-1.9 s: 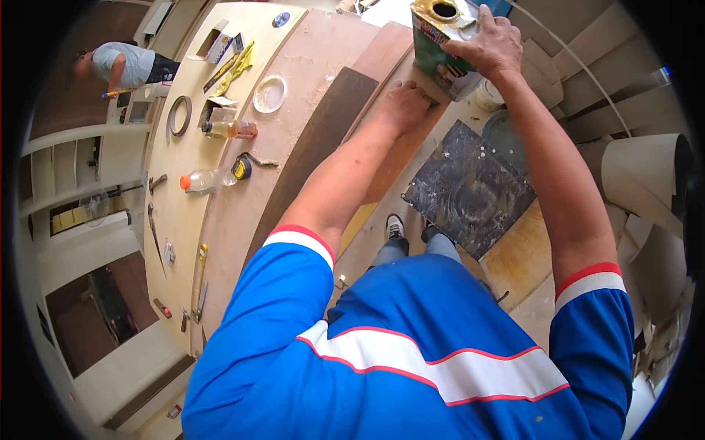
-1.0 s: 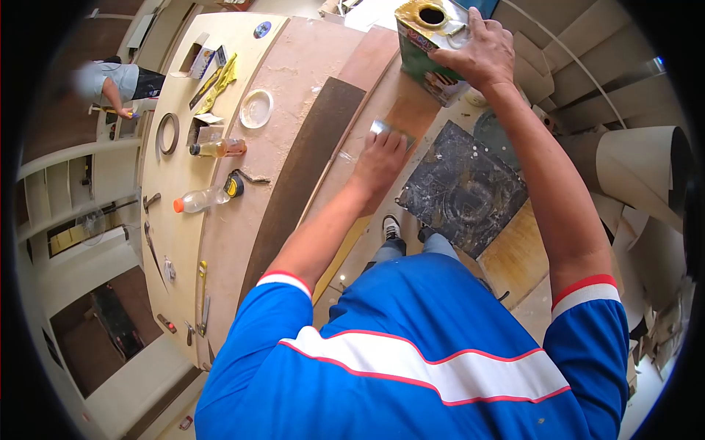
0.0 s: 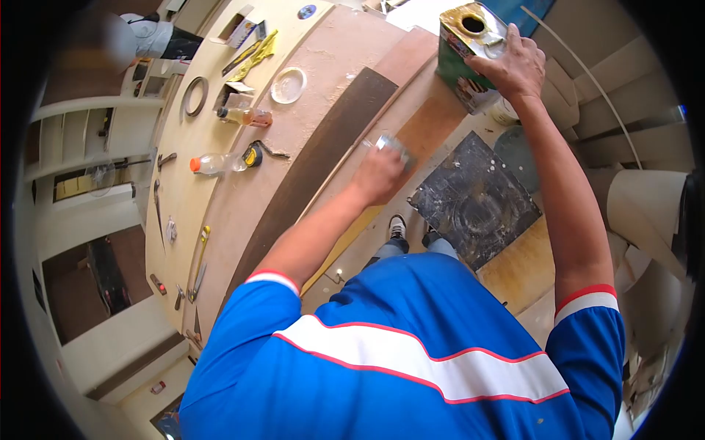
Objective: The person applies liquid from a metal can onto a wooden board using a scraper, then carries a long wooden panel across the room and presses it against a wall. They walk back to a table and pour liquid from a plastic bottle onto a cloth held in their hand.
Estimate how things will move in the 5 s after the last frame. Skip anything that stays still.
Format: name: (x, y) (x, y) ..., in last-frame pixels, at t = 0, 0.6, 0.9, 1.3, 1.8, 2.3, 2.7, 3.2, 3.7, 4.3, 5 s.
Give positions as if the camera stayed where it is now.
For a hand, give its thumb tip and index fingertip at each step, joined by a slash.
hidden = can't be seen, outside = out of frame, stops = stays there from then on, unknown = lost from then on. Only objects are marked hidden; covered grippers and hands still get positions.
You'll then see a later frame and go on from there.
green metal can: (470, 58) (465, 66) (381, 105) (210, 236) stops
flat metal scraper: (393, 148) (267, 327) (294, 345) (319, 353) (266, 355) (285, 288) (243, 309) (261, 291) (266, 314) (269, 307) (304, 274)
left hand: (397, 173)/(400, 169) (270, 334)/(270, 329) (296, 353)/(295, 350) (322, 357)/(322, 356) (262, 355)/(261, 353) (281, 287)/(280, 285) (236, 315)/(239, 311) (253, 292)/(257, 290) (276, 325)/(274, 321) (274, 313)/(272, 312) (313, 221)/(313, 224)
right hand: (472, 60)/(514, 27) (469, 71)/(485, 13) (380, 124)/(324, 48) (200, 258)/(165, 236) (200, 249)/(174, 227) (336, 250)/(326, 225) (449, 266)/(457, 249) (473, 291)/(483, 279) (444, 281)/(455, 268) (461, 275)/(477, 263) (469, 281)/(482, 276)

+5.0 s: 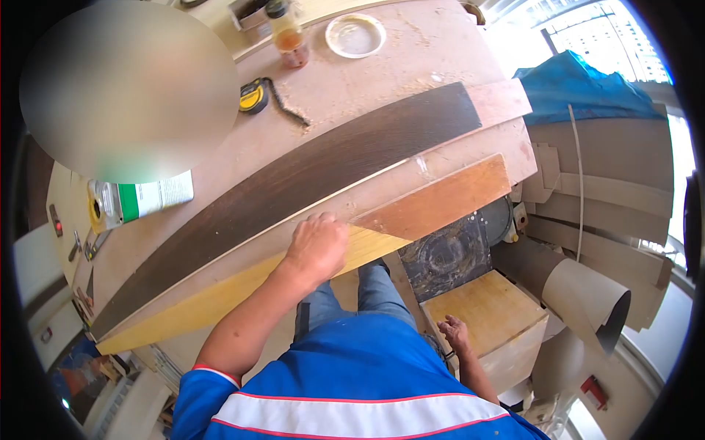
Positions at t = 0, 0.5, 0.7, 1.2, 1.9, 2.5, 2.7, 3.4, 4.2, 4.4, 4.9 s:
flat metal scraper: (285, 297) (376, 271) (373, 271) (351, 266) (456, 230) (515, 207) hidden hidden (456, 281) (411, 288) (420, 294)
left hand: (335, 240)/(332, 243) (363, 289)/(366, 288) (363, 289)/(366, 289) (349, 257)/(353, 251) (458, 191)/(451, 188) (526, 198)/(519, 194) (525, 182)/(519, 175) (500, 191)/(495, 182) (466, 282)/(465, 271) (426, 291)/(424, 275) (419, 298)/(416, 289)
right hand: (440, 323)/(446, 318) (440, 315)/(445, 307) (436, 315)/(440, 308) (415, 352)/(423, 345) (403, 361)/(401, 364) (397, 365)/(392, 367) (406, 371)/(402, 372) (344, 372)/(341, 373) (344, 389)/(338, 389) (336, 380)/(334, 382) (347, 394)/(346, 391)

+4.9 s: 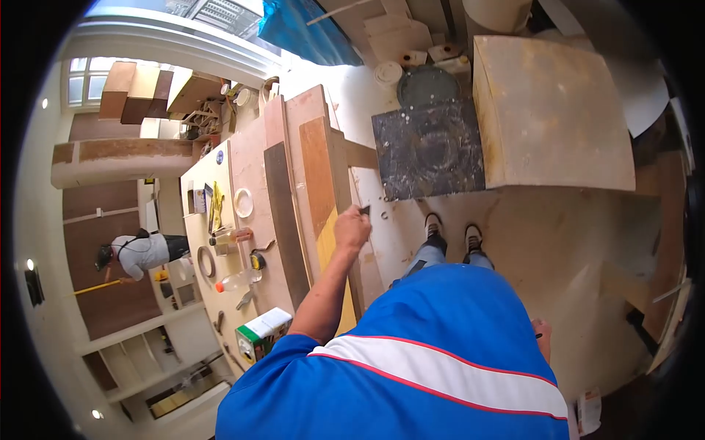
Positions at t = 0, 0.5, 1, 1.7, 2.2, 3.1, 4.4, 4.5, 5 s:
flat metal scraper: (365, 211) (341, 180) (322, 216) (325, 251) (335, 276) hidden (343, 383) (341, 391) (365, 392)
left hand: (363, 215)/(360, 214) (340, 180)/(335, 180) (326, 223)/(322, 224) (324, 250)/(320, 254) (332, 273)/(328, 274) (350, 344)/(349, 342) (345, 386)/(343, 387) (343, 395)/(341, 396) (354, 394)/(355, 393)
right hand: (532, 319)/(536, 317) (537, 327)/(541, 325) (553, 315)/(557, 312) (546, 320)/(550, 317) (550, 316)/(555, 312) (530, 353)/(539, 344) (538, 358)/(547, 347) (539, 354)/(548, 342) (539, 331)/(543, 327)

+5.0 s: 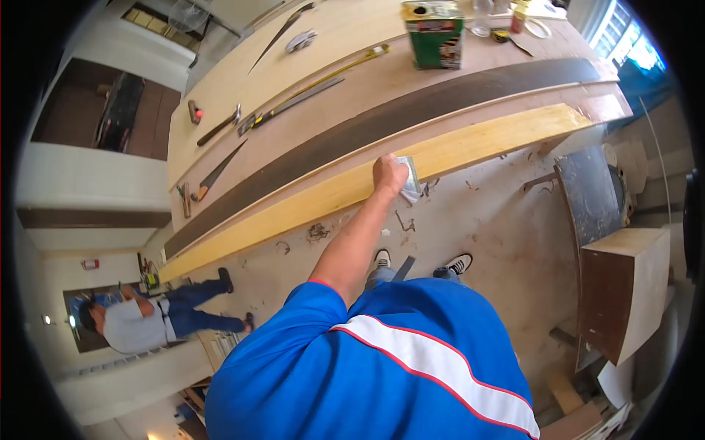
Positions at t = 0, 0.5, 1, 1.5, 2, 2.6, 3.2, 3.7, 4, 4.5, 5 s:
flat metal scraper: (409, 179) (236, 254) (270, 286) (295, 325) (306, 337) (311, 347) (322, 366) (286, 370) (282, 365) (253, 368) (225, 356)
long dark brown wooden panel: (369, 124) (369, 124) (369, 124) (369, 124) (331, 160) (317, 150) (231, 187) stops
left hand: (400, 165)/(396, 165) (229, 250)/(230, 250) (263, 284)/(264, 286) (289, 326)/(292, 329) (301, 339)/(302, 342) (305, 350)/(307, 351) (317, 369)/(318, 370) (283, 372)/(286, 374) (279, 368)/(282, 370) (251, 371)/(254, 374) (223, 358)/(225, 360)
right hand: (503, 348)/(500, 351) (460, 328)/(467, 325) (328, 182)/(312, 151) (294, 181)/(266, 158) (295, 179)/(268, 152) (288, 166)/(264, 139) (278, 189)/(249, 162) unknown

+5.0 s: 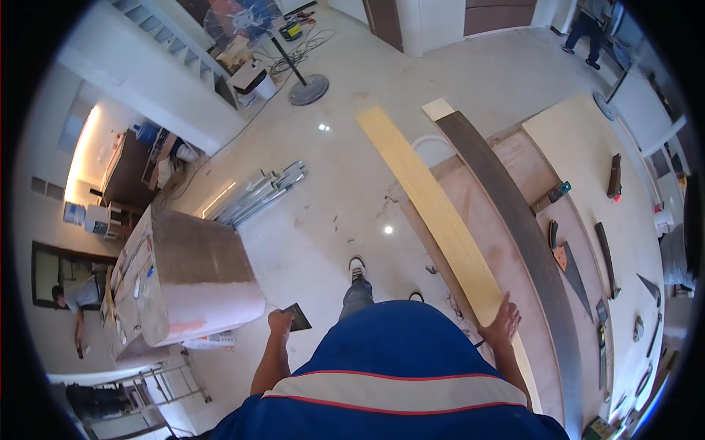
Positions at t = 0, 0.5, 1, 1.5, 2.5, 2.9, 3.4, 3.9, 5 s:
flat metal scraper: (296, 318) (322, 168) (351, 123) (337, 105) (380, 93) (416, 112) (430, 126) (483, 113) (524, 170)
left hand: (291, 317)/(288, 316) (320, 166)/(316, 166) (346, 116)/(345, 115) (334, 105)/(331, 103) (378, 87)/(381, 88) (413, 107)/(418, 104) (429, 119)/(433, 118) (479, 103)/(481, 102) (527, 160)/(530, 160)
right hand: (482, 326)/(512, 292) (451, 289)/(482, 269) (433, 303)/(431, 305) (442, 276)/(447, 272) (355, 286)/(361, 288) (357, 292)/(352, 298) (366, 298)/(364, 300) (362, 306)/(359, 310) (331, 295)/(332, 299)

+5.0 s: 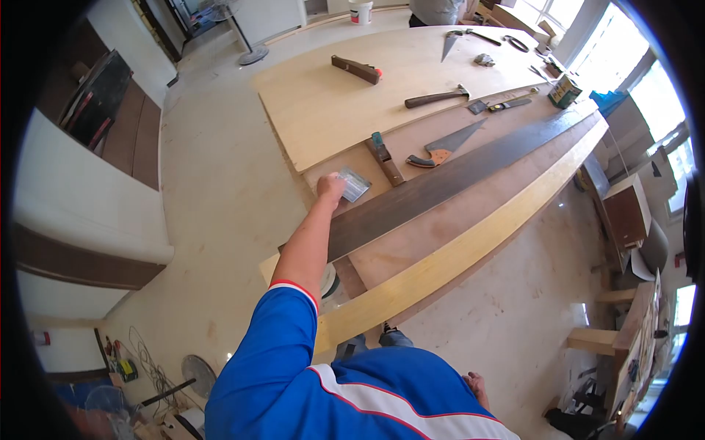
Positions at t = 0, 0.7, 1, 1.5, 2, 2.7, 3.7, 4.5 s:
flat metal scraper: (352, 185) (354, 185) (357, 183) (340, 193) (338, 173) (296, 197) hidden (305, 191)
left hand: (344, 179)/(342, 174) (345, 190)/(342, 172) (345, 184)/(345, 170) (325, 185)/(323, 182) (332, 182)/(324, 168) (294, 202)/(293, 201) (304, 201)/(301, 201) (297, 195)/(295, 197)
right hand: (463, 378)/(464, 376) (475, 368)/(477, 369) (475, 372)/(477, 376) (474, 367)/(475, 369) (473, 364)/(473, 366) (469, 367)/(475, 368) (465, 364)/(467, 364) (463, 363)/(463, 364)

